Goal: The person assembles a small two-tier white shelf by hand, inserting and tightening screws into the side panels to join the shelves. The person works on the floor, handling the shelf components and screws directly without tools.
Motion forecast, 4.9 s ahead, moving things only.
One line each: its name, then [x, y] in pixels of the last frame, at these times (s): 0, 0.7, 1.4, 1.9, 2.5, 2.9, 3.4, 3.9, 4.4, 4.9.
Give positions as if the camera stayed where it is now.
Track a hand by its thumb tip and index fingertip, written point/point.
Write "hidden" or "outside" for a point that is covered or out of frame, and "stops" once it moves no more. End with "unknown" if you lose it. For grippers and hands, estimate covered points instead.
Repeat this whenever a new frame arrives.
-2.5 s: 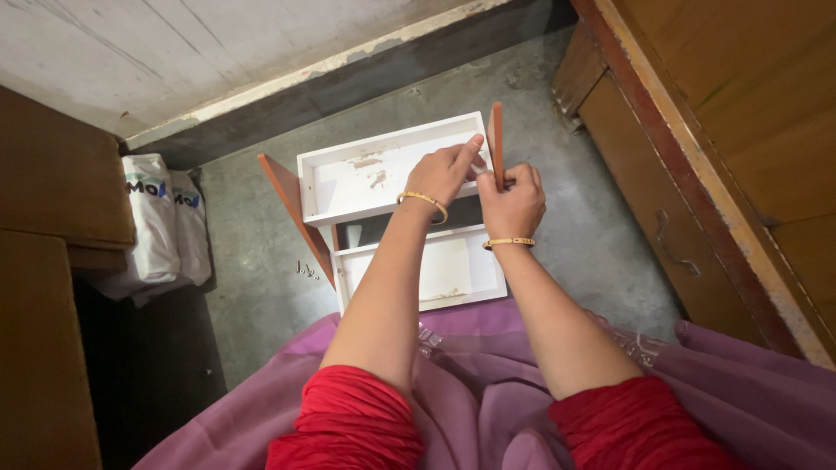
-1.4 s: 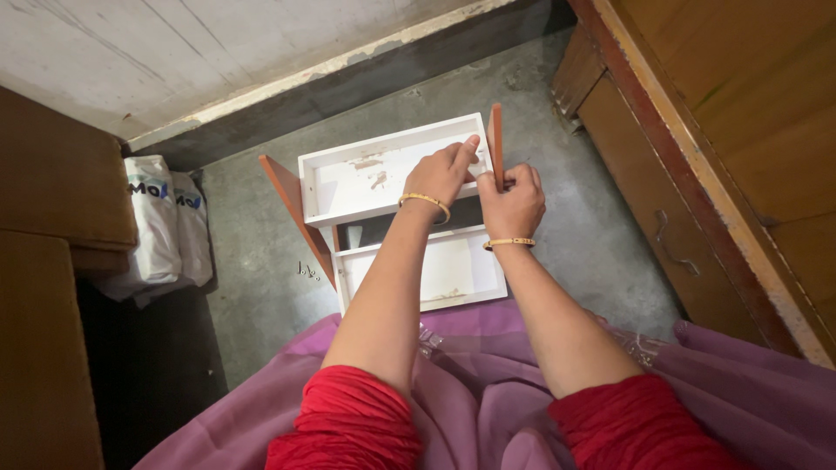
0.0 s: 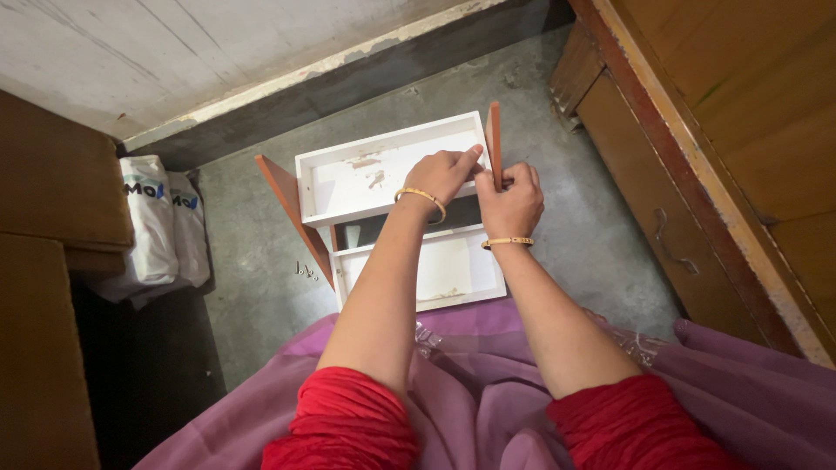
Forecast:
left hand: [479, 147]/[475, 174] [439, 173]/[439, 165] [463, 175]/[462, 170] [436, 150]/[428, 151] [304, 264]/[303, 266] [312, 285]/[313, 285] [304, 283]/[303, 282] [316, 183]/[312, 176] [485, 194]/[471, 171] [490, 182]/[480, 174]
right hand: [484, 173]/[500, 182] [487, 174]/[500, 183] [488, 175]/[501, 183] [488, 171]/[512, 163] [349, 267]/[341, 259] [332, 309]/[322, 292] [328, 308]/[316, 290] [381, 212]/[369, 207] [529, 164]/[524, 154] [505, 169]/[501, 164]

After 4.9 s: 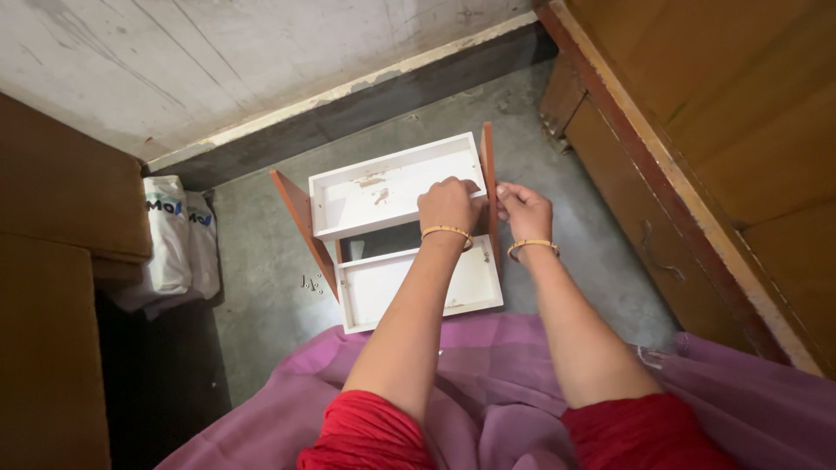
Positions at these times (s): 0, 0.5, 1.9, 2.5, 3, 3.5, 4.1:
left hand: [485, 202]/[476, 194] [479, 200]/[471, 194] [486, 213]/[473, 174] [471, 202]/[470, 181] [462, 198]/[468, 180] [457, 192]/[461, 183] [439, 206]/[444, 202]
right hand: [500, 189]/[496, 185] [533, 178]/[524, 181] [516, 163]/[506, 170] [509, 165]/[500, 165] [487, 157]/[492, 162] [475, 170]/[488, 168] [484, 161]/[500, 156]

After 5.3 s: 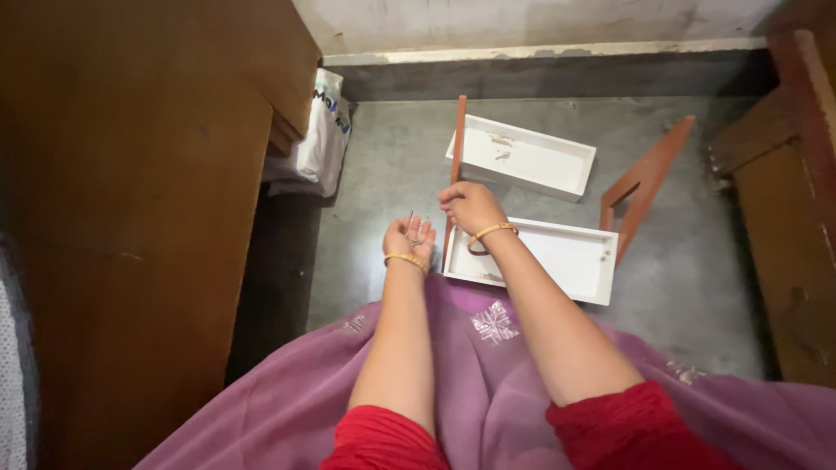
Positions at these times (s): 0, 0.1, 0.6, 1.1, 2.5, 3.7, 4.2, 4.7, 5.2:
small metal screw: [415, 242] [403, 244] [408, 223] [407, 193] stops
left hand: [399, 222]/[410, 218] [387, 229]/[401, 226] [379, 222]/[401, 228] [381, 218]/[395, 227] [448, 256]/[438, 222] stops
right hand: [458, 201]/[442, 197] [461, 200]/[448, 198] [448, 218]/[435, 217] [454, 224]/[441, 222] [459, 232]/[459, 223] [467, 238]/[458, 228] stops

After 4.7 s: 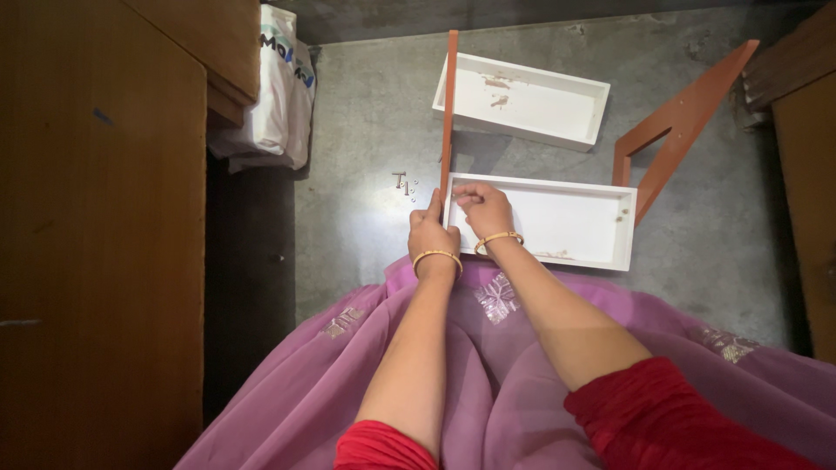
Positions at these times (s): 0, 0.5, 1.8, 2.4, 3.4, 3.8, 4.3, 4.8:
left hand: [450, 231]/[436, 189] [450, 232]/[435, 189] [451, 232]/[435, 190] [449, 231]/[436, 188] [451, 229]/[436, 190] [450, 230]/[436, 191] [442, 220]/[429, 200] [407, 220]/[420, 215]
right hand: [464, 202]/[457, 192] [467, 202]/[461, 193] [458, 195]/[453, 196] [456, 197]/[459, 188] [459, 196]/[455, 198] [461, 199]/[461, 190] [443, 203]/[446, 194] [426, 216]/[425, 209]

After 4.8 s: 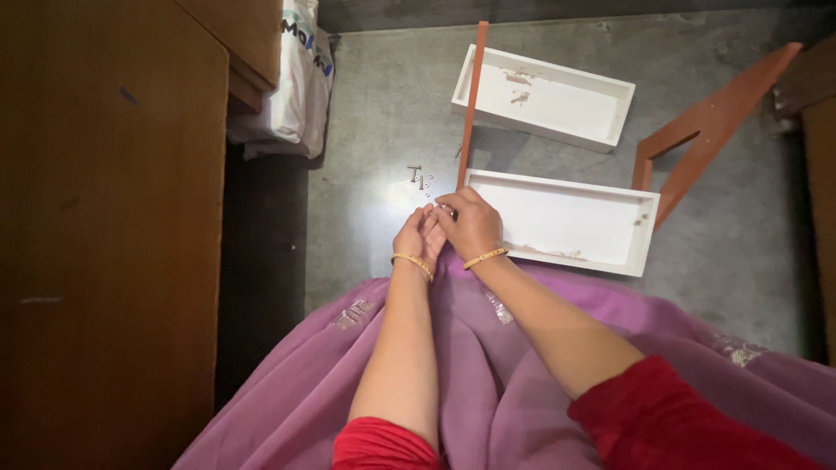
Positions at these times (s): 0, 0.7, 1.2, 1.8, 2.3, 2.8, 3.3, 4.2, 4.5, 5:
left hand: [419, 211]/[432, 208] [409, 197]/[407, 189] [593, 196]/[585, 196] [643, 216]/[639, 208] [646, 213]/[637, 214] [643, 218]/[637, 214] [649, 220]/[638, 221] [644, 210]/[630, 216] [647, 215]/[634, 216] [649, 220]/[643, 216]
right hand: [439, 210]/[439, 203] [462, 203]/[463, 197] [649, 211]/[672, 209] [636, 229]/[655, 214] [638, 230]/[657, 217] [641, 230]/[661, 217] stops

